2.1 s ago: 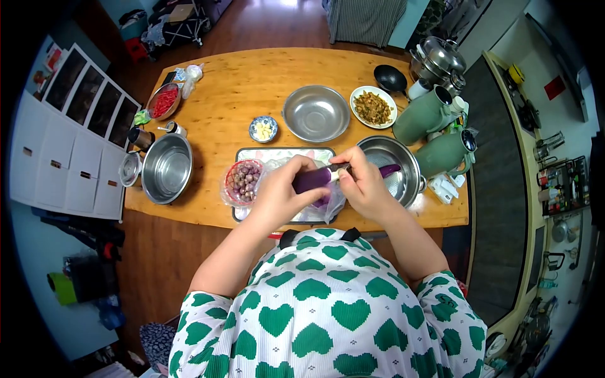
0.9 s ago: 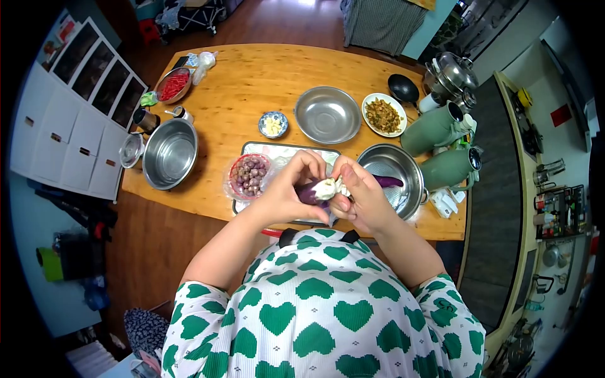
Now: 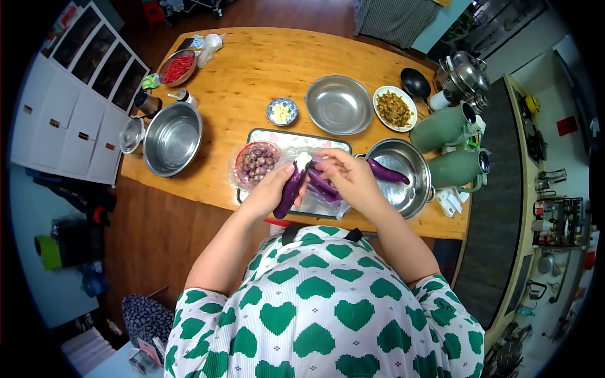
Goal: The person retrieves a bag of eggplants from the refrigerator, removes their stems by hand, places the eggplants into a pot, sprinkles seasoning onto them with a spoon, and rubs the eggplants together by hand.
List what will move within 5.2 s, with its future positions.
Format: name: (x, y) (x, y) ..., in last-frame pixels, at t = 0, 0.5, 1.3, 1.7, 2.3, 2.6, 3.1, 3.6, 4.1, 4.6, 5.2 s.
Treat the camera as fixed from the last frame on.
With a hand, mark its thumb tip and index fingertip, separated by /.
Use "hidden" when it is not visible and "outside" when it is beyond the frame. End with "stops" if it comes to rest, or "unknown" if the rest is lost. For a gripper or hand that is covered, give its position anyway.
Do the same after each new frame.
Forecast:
dark purple eggplant: (291, 188) (327, 189) (256, 196) (276, 187) (317, 192) (299, 181) (371, 163) (396, 181) stops
long curved light purple eggplant: (330, 172) (330, 172) (330, 172) (330, 172) (330, 172) (330, 172) (330, 172) (330, 172) (328, 168) (318, 173) (340, 156)
clear plastic bag: (320, 181) (320, 181) (320, 181) (320, 181) (320, 181) (320, 181) (331, 180) (321, 178) (318, 174) (315, 171) (326, 171)
left hand: (289, 163)/(306, 181) (315, 177)/(322, 189) (279, 162)/(277, 205) (274, 173)/(309, 183) (303, 184)/(318, 185) (284, 143)/(306, 175) (334, 163)/(331, 148) (288, 174)/(301, 146) (286, 166)/(302, 140) (297, 156)/(309, 150) (348, 150)/(350, 143)
right hand: (321, 169)/(317, 155) (328, 178)/(327, 163) (321, 165)/(317, 169) (318, 164)/(310, 152) (329, 172)/(329, 166) (338, 179)/(331, 176) (359, 179)/(360, 166) (351, 187)/(346, 176) (342, 187)/(344, 170) (334, 184)/(323, 174) (343, 217)/(351, 201)

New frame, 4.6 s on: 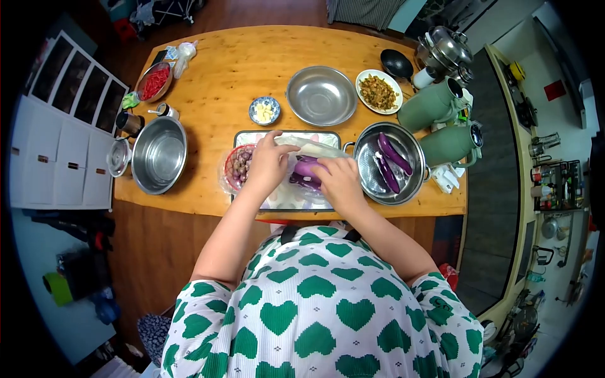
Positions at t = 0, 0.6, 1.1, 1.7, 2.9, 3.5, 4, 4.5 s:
long curved light purple eggplant: (308, 169) (326, 150) (345, 193) (324, 208) (291, 218) (307, 222) (299, 225) (303, 215)
left hand: (284, 155)/(296, 147) (334, 143)/(336, 136) (363, 207)/(351, 183) (337, 223)/(334, 202) (309, 260)/(310, 221) (326, 244)/(321, 220) (321, 248)/(317, 219) (325, 232)/(318, 201)
right hand: (325, 178)/(313, 169) (339, 213)/(345, 196) (363, 183)/(373, 175) (339, 160)/(341, 185) (327, 172)/(327, 165) (336, 243)/(343, 229) (320, 252)/(323, 241) (328, 251)/(319, 236)

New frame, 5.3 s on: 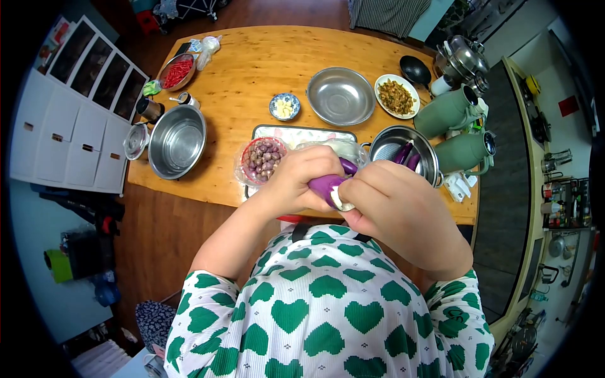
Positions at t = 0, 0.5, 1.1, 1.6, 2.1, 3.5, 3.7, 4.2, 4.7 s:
long curved light purple eggplant: (327, 188) (299, 188) (297, 198) (309, 182) (314, 182) (295, 166) (293, 169) (295, 171) (364, 165)
left hand: (343, 210)/(338, 177) (322, 197)/(313, 180) (317, 207)/(312, 182) (325, 195)/(318, 164) (330, 196)/(318, 166) (327, 175)/(319, 154) (324, 176)/(314, 156) (302, 162)/(304, 156) (344, 152)/(338, 135)
right hand: (351, 213)/(350, 200) (344, 179)/(358, 167) (341, 166)/(338, 160) (331, 200)/(358, 205) (339, 188)/(357, 175) (340, 165)/(343, 153) (334, 164)/(338, 154) (339, 167)/(334, 155) (379, 187)/(373, 168)

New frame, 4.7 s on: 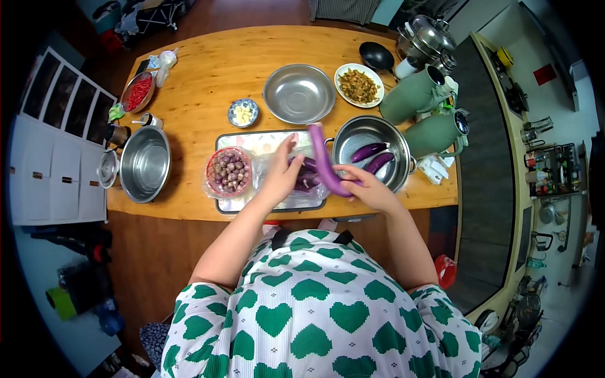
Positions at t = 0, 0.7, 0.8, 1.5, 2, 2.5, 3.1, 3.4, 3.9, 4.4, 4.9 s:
long curved light purple eggplant: (324, 165) (354, 155) stops
thick purple eggplant: (307, 165) (307, 165) (307, 165) (307, 165) (307, 165) (274, 172) (285, 174) (272, 174) (269, 179) (280, 171) (267, 207)
clear plastic bag: (299, 173) (289, 172) (292, 172) (290, 170) (285, 169) (286, 169) (278, 169) (278, 168) (277, 174) (258, 176) (258, 176)
left hand: (301, 155)/(293, 138) (288, 193)/(296, 186) (289, 195)/(297, 188) (268, 171)/(271, 163) (254, 162)/(256, 158) (264, 172)/(266, 160) (265, 181)/(262, 156) (266, 181)/(263, 157) (263, 184)/(261, 172) (301, 183)/(285, 152) (283, 212)/(283, 186)
right hand: (342, 186)/(334, 167) (309, 182)/(304, 181) (318, 175)/(315, 175) (316, 168)/(321, 160) (311, 172)/(307, 167) (287, 169)/(282, 166) (280, 167)/(274, 163) (287, 169)/(280, 165) (288, 171)/(280, 167) (308, 162)/(304, 145) (285, 172)/(298, 183)

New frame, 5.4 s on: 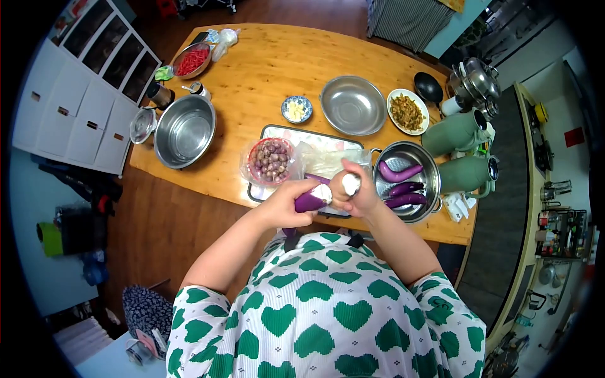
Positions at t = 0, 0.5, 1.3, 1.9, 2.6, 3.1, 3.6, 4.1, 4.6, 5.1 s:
thick purple eggplant: (308, 201) (324, 186) (416, 174) (404, 168) stops
long slender purple eggplant: (337, 197) (337, 197) (337, 197) hidden hidden (352, 176) (331, 179) (307, 196) (304, 205) (294, 198)
clear plastic bag: (326, 165) (326, 165) (346, 173) (328, 170) stops
left hand: (308, 217)/(322, 195) (321, 175)/(325, 164) (315, 183)/(317, 178) (300, 196)/(294, 186) (316, 195)/(321, 189) (308, 180)/(311, 177) (335, 198)/(336, 172) (319, 208)/(322, 195) (309, 222)/(325, 210) (301, 215)/(309, 194)
right hand: (346, 156)/(352, 194) (332, 177)/(328, 167) (399, 179)/(412, 166) (312, 176)/(311, 173) (326, 186)/(319, 175) (362, 182)/(357, 169) (356, 171)/(356, 159) (338, 175)/(339, 174) (335, 166)/(338, 187) (333, 172)/(341, 167)

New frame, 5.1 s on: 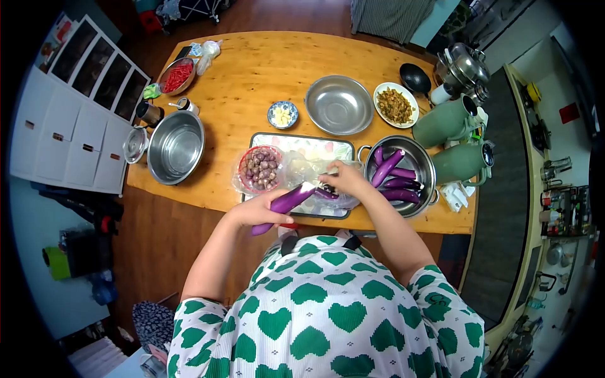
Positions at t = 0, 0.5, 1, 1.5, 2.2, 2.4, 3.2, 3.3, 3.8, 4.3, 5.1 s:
long slender purple eggplant: (283, 205) (385, 182) (393, 180) stops
glossy deep purple eggplant: (327, 193) (320, 191) (314, 189) (306, 187) (353, 170) (366, 165) (309, 155) (301, 154) (299, 193) (295, 198) (268, 198)
clear plastic bag: (317, 175) (333, 178) (325, 178) (321, 177) (324, 176) (325, 179) (320, 185) stops
left hand: (291, 221)/(297, 199) (340, 186)/(343, 172) (303, 211)/(307, 197) (294, 196)/(293, 190) (321, 213)/(309, 196) (309, 218)/(297, 199) (309, 188)/(276, 164) (305, 187)/(273, 162) (289, 209)/(288, 191) (291, 215)/(293, 196) (268, 219)/(281, 201)
right hand: (322, 175)/(330, 168) (377, 177)/(380, 177) (321, 189)/(317, 189) (312, 192)/(313, 182) (353, 172)/(359, 160) (372, 158)/(381, 150) (337, 152)/(342, 145) (331, 155)/(335, 147) (319, 181)/(317, 166) (322, 178)/(318, 175) (337, 166)/(332, 183)

